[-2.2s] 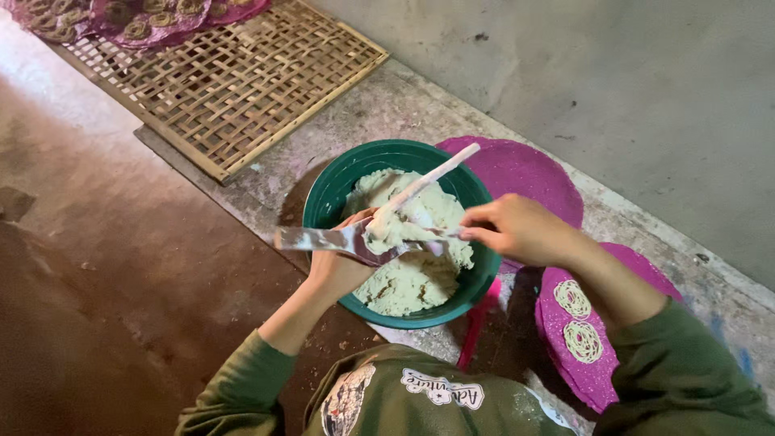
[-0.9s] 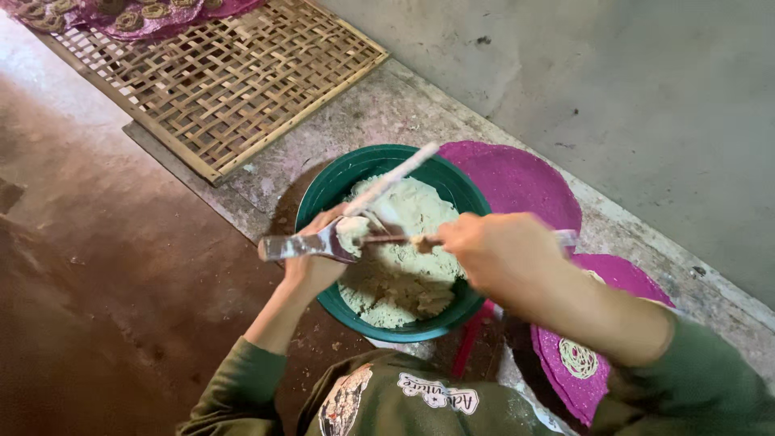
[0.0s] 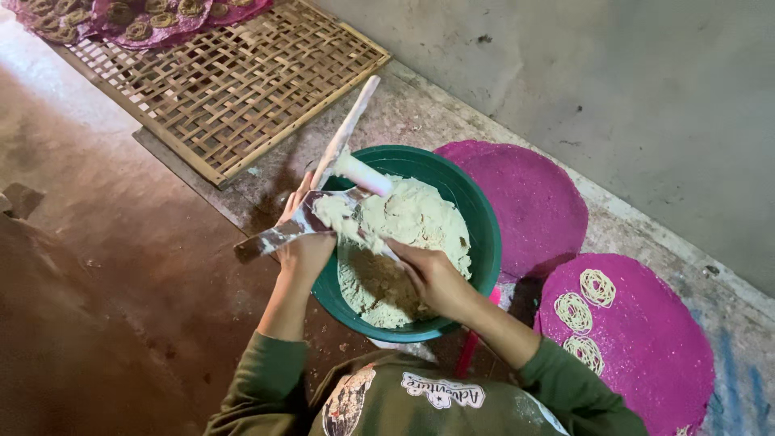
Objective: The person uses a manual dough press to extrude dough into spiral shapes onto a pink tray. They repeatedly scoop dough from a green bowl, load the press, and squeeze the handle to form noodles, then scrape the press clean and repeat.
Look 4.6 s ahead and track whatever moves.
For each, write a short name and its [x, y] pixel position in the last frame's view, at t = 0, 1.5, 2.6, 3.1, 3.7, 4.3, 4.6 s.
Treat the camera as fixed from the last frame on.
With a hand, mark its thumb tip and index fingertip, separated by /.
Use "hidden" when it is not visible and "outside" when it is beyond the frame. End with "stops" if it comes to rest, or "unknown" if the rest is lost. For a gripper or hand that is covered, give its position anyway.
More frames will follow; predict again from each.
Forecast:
wooden dough press: [321, 208] [537, 382] outside [675, 394] [643, 359] [645, 352] [631, 356]
long wooden dough spatula: [390, 252] [370, 296] stops
pink mesh tray with dough spirals: [627, 342] [627, 342] [586, 333] [621, 340] stops
left hand: [343, 210]/[333, 189] [540, 419]/[553, 390] [520, 288]/[519, 268] [622, 281]/[662, 282] [587, 259]/[602, 267] [593, 252]/[615, 262] [551, 319]/[556, 311]
right hand: [398, 265]/[381, 236] [571, 428]/[597, 360] outside outside [682, 403]/outside [682, 395]/[655, 429] [680, 400]/[653, 420]

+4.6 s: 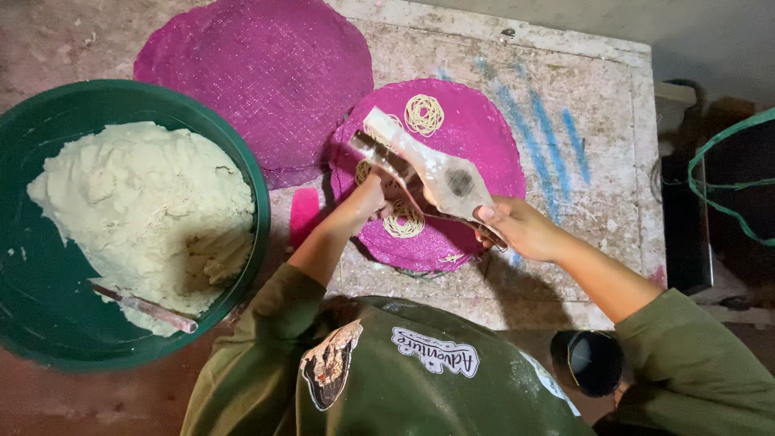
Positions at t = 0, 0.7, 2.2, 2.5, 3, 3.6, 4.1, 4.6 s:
wooden dough press: [441, 187] [460, 176] [454, 129] [493, 137] [473, 200] [470, 202] [494, 188] [510, 175]
left hand: [382, 182]/[389, 167] [358, 88]/[402, 90] [402, 127]/[407, 124] [401, 162]/[397, 120] [389, 118]/[410, 142] [388, 122]/[409, 144] [428, 134]/[461, 160] [429, 202]/[433, 177]
right hand: [484, 207]/[480, 230] [507, 190]/[491, 232] [492, 151]/[498, 178] [530, 166]/[517, 192] [509, 221]/[511, 246] [505, 222]/[497, 239] [532, 212]/[536, 236] [541, 205]/[533, 223]

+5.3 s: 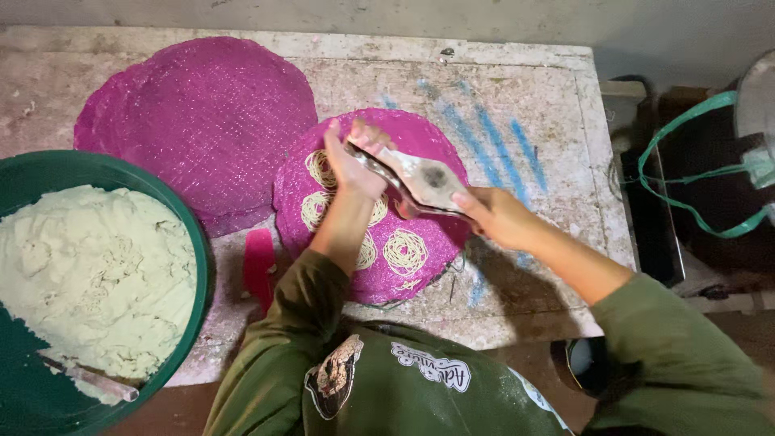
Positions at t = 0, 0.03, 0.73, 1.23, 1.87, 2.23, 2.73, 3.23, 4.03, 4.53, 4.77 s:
wooden dough press: [421, 184] [425, 184] [435, 159] [462, 143] [528, 186] [533, 207] outside outside outside outside outside
long wooden dough spatula: [90, 378] [90, 378] [90, 378] [90, 378] [90, 378] [90, 378] [90, 378] [98, 349] [109, 311] [128, 331] [138, 342]
left hand: [334, 119]/[355, 139] [338, 120]/[357, 140] [349, 99]/[369, 110] [400, 166]/[399, 143] [395, 175]/[405, 156] [405, 191]/[413, 143] outside/[261, 391] outside outside outside outside
right hand: [456, 193]/[456, 202] [458, 193]/[459, 204] [470, 177]/[478, 182] [487, 168]/[490, 179] [554, 227]/[520, 227] [539, 261]/[514, 249] [293, 434]/[260, 375] [174, 402]/[171, 369] [168, 301]/[172, 290] [121, 314]/[127, 311] [154, 332]/[152, 328]

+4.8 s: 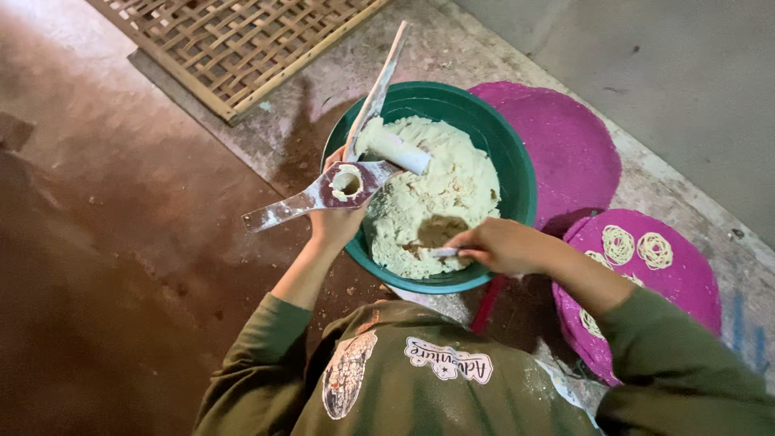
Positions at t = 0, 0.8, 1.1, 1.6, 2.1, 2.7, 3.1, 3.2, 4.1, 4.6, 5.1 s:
wooden dough press: [356, 176] [409, 205] [406, 180] [400, 159] [416, 204] [388, 195] [427, 191] [507, 230] [651, 329] outside outside
long wooden dough spatula: [443, 252] [436, 212] [428, 166] [448, 205] [521, 217] [429, 205] [349, 219] stops
pink mesh tray with dough spirals: [636, 294] [636, 294] [636, 294] [636, 294] [636, 294] [636, 294] [636, 294] [636, 294] [636, 294] [609, 292] [591, 295]
left hand: [375, 183]/[356, 149] [424, 219]/[425, 181] [416, 182]/[404, 146] [413, 170]/[387, 118] [430, 218]/[430, 171] [395, 202]/[389, 158] [413, 223]/[415, 201] [468, 267]/[481, 243] [623, 350]/[635, 321] [542, 319]/[537, 280] [576, 216]/[588, 206]
right hand: [463, 256]/[448, 250] [472, 227]/[464, 210] [471, 207]/[458, 171] [465, 212]/[460, 186] [458, 233]/[460, 222] [476, 226]/[464, 214] [515, 206]/[515, 145] [608, 217]/[586, 140] outside/[647, 347] outside outside

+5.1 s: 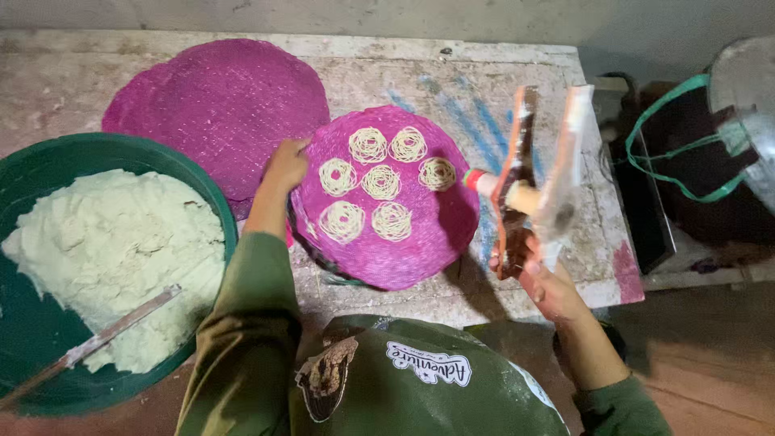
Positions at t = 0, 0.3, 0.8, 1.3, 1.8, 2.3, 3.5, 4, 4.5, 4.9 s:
wooden dough press: [530, 197] [467, 214] [464, 201] [464, 199] [473, 194] [480, 176] [438, 228] [443, 222] [458, 211] [407, 249]
left hand: [304, 152]/[312, 132] [381, 122]/[436, 119] [399, 124]/[411, 127] [401, 117]/[413, 124] [409, 114]/[435, 119] [422, 213]/[430, 177] [343, 168]/[365, 182] [349, 162]/[374, 169] [407, 219]/[401, 200] [296, 210]/[338, 187]
right hand: [533, 263]/[507, 236] [522, 250]/[475, 266] [502, 225]/[491, 252] [498, 217]/[498, 252] [508, 214]/[509, 240] [514, 203]/[505, 220] [475, 243]/[481, 262] [482, 235]/[483, 253] [491, 235]/[483, 241] [453, 251]/[459, 284]

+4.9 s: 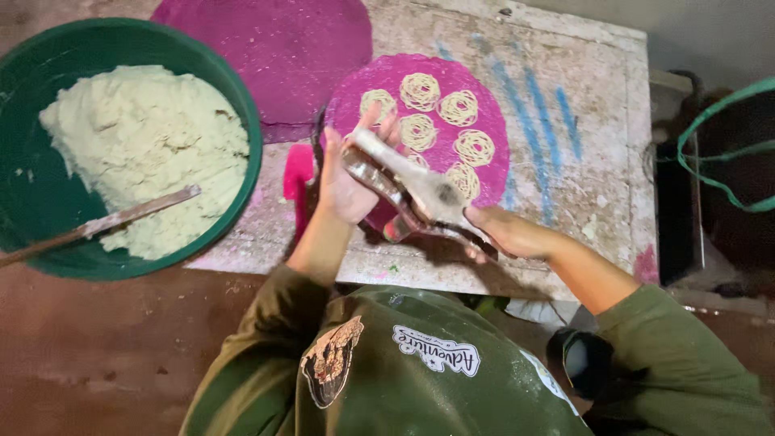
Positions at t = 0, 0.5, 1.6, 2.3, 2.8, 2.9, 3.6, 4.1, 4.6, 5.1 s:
wooden dough press: [426, 200] [405, 186] [416, 146] [543, 221] [531, 234] stops
left hand: [324, 132]/[369, 119] [299, 119]/[325, 137] [351, 148]/[364, 156] [295, 133]/[292, 105] [328, 108]/[327, 100] [335, 103]/[330, 95] [340, 93]/[335, 83] [337, 93]/[333, 80] [330, 99]/[320, 78] [324, 95]/[321, 72]
right hand: [472, 207]/[471, 246] [432, 192]/[445, 214] [446, 162]/[452, 182] [540, 244]/[567, 250] [520, 231]/[515, 216] [491, 208]/[484, 197] [504, 150]/[500, 148] [503, 153]/[507, 153] [490, 152]/[496, 150] [491, 142]/[496, 144]

